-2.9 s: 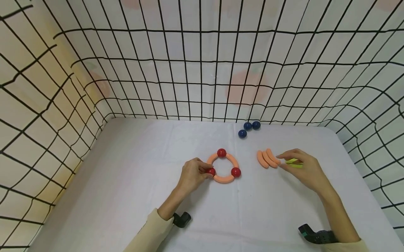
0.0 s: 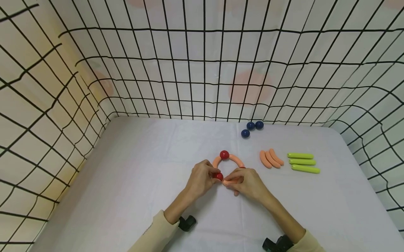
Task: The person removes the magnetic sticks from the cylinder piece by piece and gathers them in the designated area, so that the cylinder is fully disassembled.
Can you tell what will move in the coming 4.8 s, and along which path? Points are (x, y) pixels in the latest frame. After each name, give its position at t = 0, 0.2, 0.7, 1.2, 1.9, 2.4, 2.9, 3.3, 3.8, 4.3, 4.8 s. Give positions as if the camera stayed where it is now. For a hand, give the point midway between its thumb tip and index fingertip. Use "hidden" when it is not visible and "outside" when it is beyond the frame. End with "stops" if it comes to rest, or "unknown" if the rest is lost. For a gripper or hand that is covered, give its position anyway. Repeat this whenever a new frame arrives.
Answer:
red magnetic ball: (218, 177) (216, 175) (216, 175) (216, 175) (214, 175) (213, 171) (211, 168) (214, 169) (208, 167) (211, 166) (215, 165)
red magnetic ball: (224, 155) (224, 155) (224, 155) (224, 155) (228, 158) (233, 162) (235, 175) (235, 178) (241, 181) stops
red magnetic ball: (241, 171) (241, 171) (241, 171) (241, 171) (243, 177) (239, 187) (225, 197) stops
peach curved stick: (230, 183) (232, 184) (232, 184) (234, 184) (233, 186) (224, 190) (211, 191) stops
peach curved stick: (216, 162) (215, 160) (216, 160) (216, 160) (218, 161) (221, 161) (223, 166) (225, 168) (231, 168) (231, 170) hidden
peach curved stick: (237, 160) (237, 160) (237, 160) (235, 159) (239, 169) (242, 176) (236, 190) (237, 192) (239, 196) stops
left hand: (222, 175) (219, 173) (220, 175) (220, 174) (219, 173) (217, 171) (214, 168) (217, 168) (212, 166) (215, 166) (217, 159)
right hand: (227, 182) (228, 183) (230, 178) (236, 160) (229, 157) (234, 162) (232, 168) (223, 166) (228, 167) (229, 168) (219, 165)

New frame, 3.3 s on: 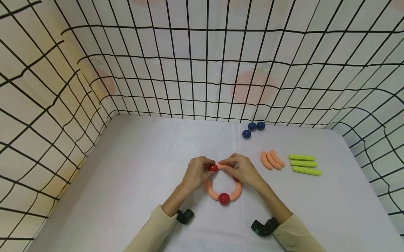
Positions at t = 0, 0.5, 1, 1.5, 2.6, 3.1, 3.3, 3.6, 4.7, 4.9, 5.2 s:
red magnetic ball: (214, 169) (208, 167) (212, 166) (215, 165) (234, 126) (237, 126) stops
red magnetic ball: (235, 178) (241, 182) (242, 183) (242, 184) (240, 179) (239, 182) (238, 182) (238, 182) (232, 189) stops
red magnetic ball: (224, 199) (224, 200) (224, 200) (224, 200) (225, 200) (214, 191) (213, 189) (213, 188) (208, 178) (208, 176) (208, 173)
peach curved stick: (211, 192) (213, 189) (213, 189) (213, 189) hidden (209, 174) (209, 173) (209, 174) (216, 167) stops
peach curved stick: (226, 168) (231, 169) (232, 170) hidden (229, 168) (233, 168) (233, 168) (233, 168) (238, 175) (239, 177) (238, 181)
peach curved stick: (237, 193) (239, 197) (239, 197) (239, 197) (238, 194) (228, 194) (227, 194) (227, 193) (217, 190) (217, 190) (215, 187)
left hand: (217, 168) (212, 166) (216, 166) (217, 159) (231, 200) (218, 190) (217, 190) (217, 189) (213, 178) (213, 177) (212, 173)
right hand: (224, 166) (229, 168) (229, 168) (219, 165) (237, 126) (239, 124) (240, 124) (241, 124) (223, 146) (220, 158) (221, 163)

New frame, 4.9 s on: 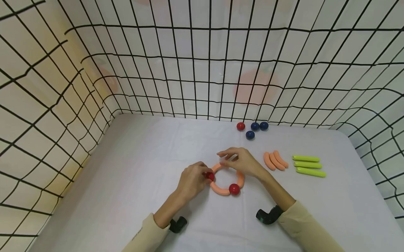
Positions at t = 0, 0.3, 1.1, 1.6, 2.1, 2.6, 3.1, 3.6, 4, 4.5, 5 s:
peach curved stick: (218, 167) (220, 165) (222, 164) (230, 156) (235, 153) (245, 153) (258, 158) stops
right hand: (222, 158) (223, 163) (221, 163) (229, 155) (238, 150) (249, 151) (261, 157) (260, 161) (261, 162) (260, 161) (258, 159)

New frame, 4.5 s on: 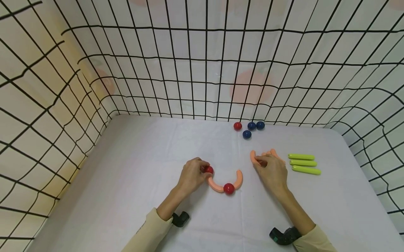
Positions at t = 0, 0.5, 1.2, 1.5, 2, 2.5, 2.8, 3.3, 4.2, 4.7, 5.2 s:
red magnetic ball: (229, 188) (229, 188) (229, 188) (229, 188) (228, 188) (224, 188) (223, 188) (222, 188) (223, 191) (221, 196) (214, 197)
red magnetic ball: (209, 171) (209, 170) (210, 170) hidden hidden hidden hidden (204, 166) (213, 166) (216, 169) (219, 169)
peach curved stick: (239, 179) (239, 179) (239, 180) (239, 180) (239, 182) (242, 181) (248, 166) (249, 162) stops
left hand: (214, 170) (213, 171) (218, 172) (229, 181) (233, 190) (228, 188) (227, 188) (227, 188) (226, 190) (226, 197) (223, 190)
right hand: (257, 160) (255, 158) (239, 172) (239, 172) (240, 183) (244, 182) (250, 167) (255, 164) (253, 161) (221, 167) (221, 169)

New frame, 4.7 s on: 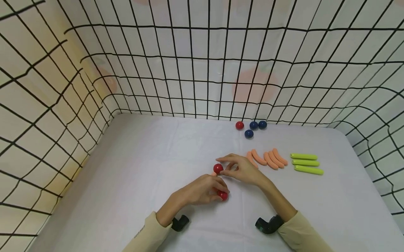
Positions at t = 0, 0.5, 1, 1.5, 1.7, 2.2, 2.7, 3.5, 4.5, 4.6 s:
red magnetic ball: (222, 195) (215, 196) (212, 191) stops
red magnetic ball: (218, 169) (221, 169) (223, 168) (224, 166) (224, 166) (228, 161) (230, 129) (228, 125) stops
left hand: (228, 196) (225, 189) (217, 175) (221, 169) (221, 169) (219, 170) (219, 170) (220, 170) (218, 177) (218, 184)
right hand: (223, 166) (222, 168) (223, 168) (224, 166) (223, 166) (227, 160) (232, 129) (230, 123) (222, 148) (219, 158)

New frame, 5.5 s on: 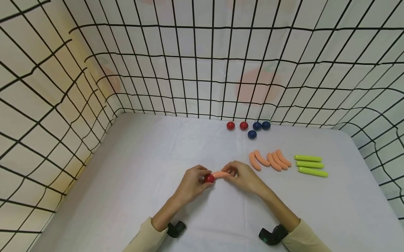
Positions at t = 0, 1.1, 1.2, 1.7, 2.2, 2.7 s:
red magnetic ball: (210, 178) (210, 177) (209, 177) (209, 177) (209, 176) (214, 152)
peach curved stick: (221, 174) (232, 168) (238, 163) (247, 162) stops
left hand: (215, 177) (216, 177) (216, 177) (215, 178) (215, 175) (218, 151)
right hand: (225, 174) (238, 166) (244, 162) (251, 160) (249, 166) (250, 166)

